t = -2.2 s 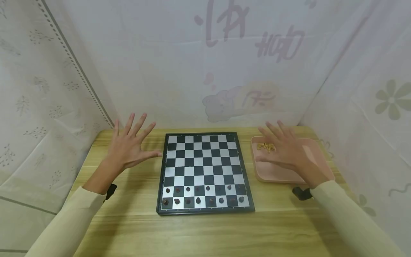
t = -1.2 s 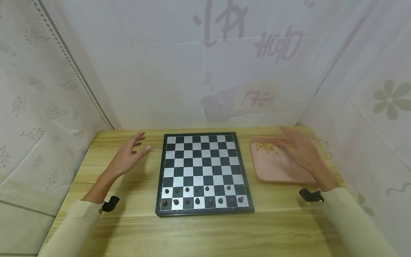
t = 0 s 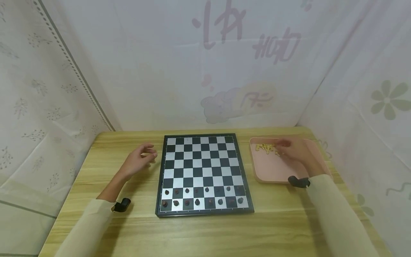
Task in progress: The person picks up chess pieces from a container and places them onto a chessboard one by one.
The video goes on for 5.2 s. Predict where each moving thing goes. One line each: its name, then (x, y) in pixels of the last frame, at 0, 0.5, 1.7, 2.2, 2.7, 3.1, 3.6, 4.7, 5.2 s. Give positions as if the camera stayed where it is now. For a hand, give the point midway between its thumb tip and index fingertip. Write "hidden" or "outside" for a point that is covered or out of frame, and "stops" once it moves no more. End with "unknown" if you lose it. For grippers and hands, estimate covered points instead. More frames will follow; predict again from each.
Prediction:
yellow chess rook: hidden hidden hidden hidden (272, 151) (273, 150) (272, 145) (258, 138) (242, 133)
left hand: (162, 150) (164, 154) (168, 161) (169, 161) (168, 161) (168, 162) (169, 165) stops
right hand: (284, 146) (281, 146) (281, 149) (280, 152) (281, 153) (281, 152) (280, 146) (266, 140) (250, 136)

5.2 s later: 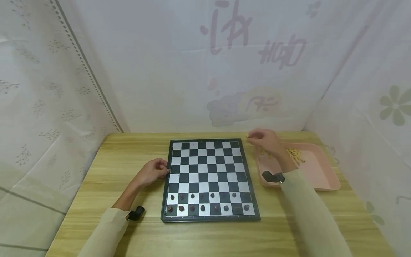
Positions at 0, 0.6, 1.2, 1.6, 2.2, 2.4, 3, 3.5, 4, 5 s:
yellow chess rook: (247, 136) (231, 136) (217, 137) (209, 137) (198, 137) (196, 139) (188, 140) (181, 140) (178, 142) (178, 145)
right hand: (255, 139) (238, 138) (224, 137) (216, 137) (205, 139) (202, 141) (195, 142) (188, 142) (185, 144) (203, 140)

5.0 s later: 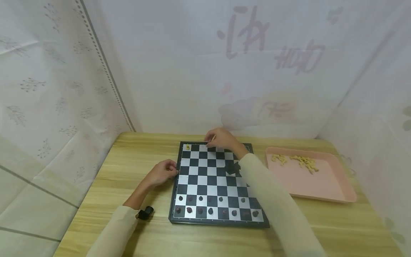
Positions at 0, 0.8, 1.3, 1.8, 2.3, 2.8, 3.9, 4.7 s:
right hand: (213, 144) (249, 145) (282, 153) (310, 155) (309, 155) (304, 157) (282, 154) (282, 155)

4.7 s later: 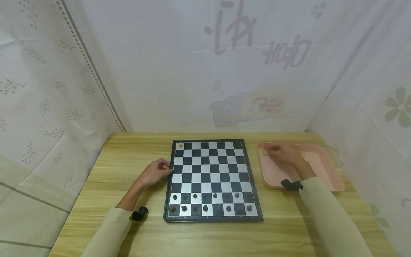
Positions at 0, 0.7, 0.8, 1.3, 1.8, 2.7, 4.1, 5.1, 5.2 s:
yellow chess knight: hidden (266, 153) (266, 153) (267, 153) (269, 151) (259, 142) (218, 133) (194, 140) (193, 141)
right hand: (274, 150) (274, 152) (275, 153) (275, 155) (276, 152) (266, 145) (226, 136) (201, 143) (200, 143)

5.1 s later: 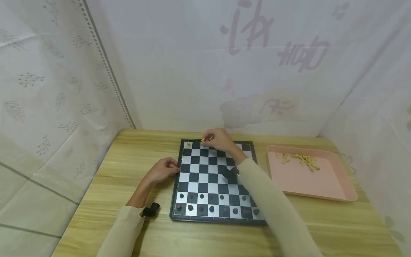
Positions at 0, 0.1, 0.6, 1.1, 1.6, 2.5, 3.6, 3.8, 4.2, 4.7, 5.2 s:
right hand: (210, 143) (208, 144) (204, 145) (203, 145) (204, 146) (235, 143) (287, 152) (293, 154) (304, 154) (319, 157) (323, 160)

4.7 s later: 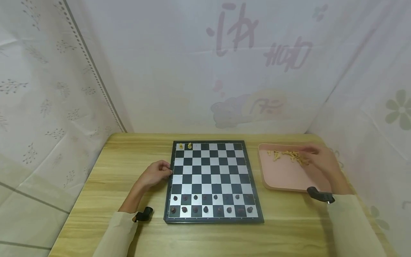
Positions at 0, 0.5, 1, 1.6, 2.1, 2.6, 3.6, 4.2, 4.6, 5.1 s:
right hand: (308, 150) (312, 153) (310, 153) (303, 153) (302, 154) (305, 153) (316, 152) (312, 157) (309, 158) (307, 160)

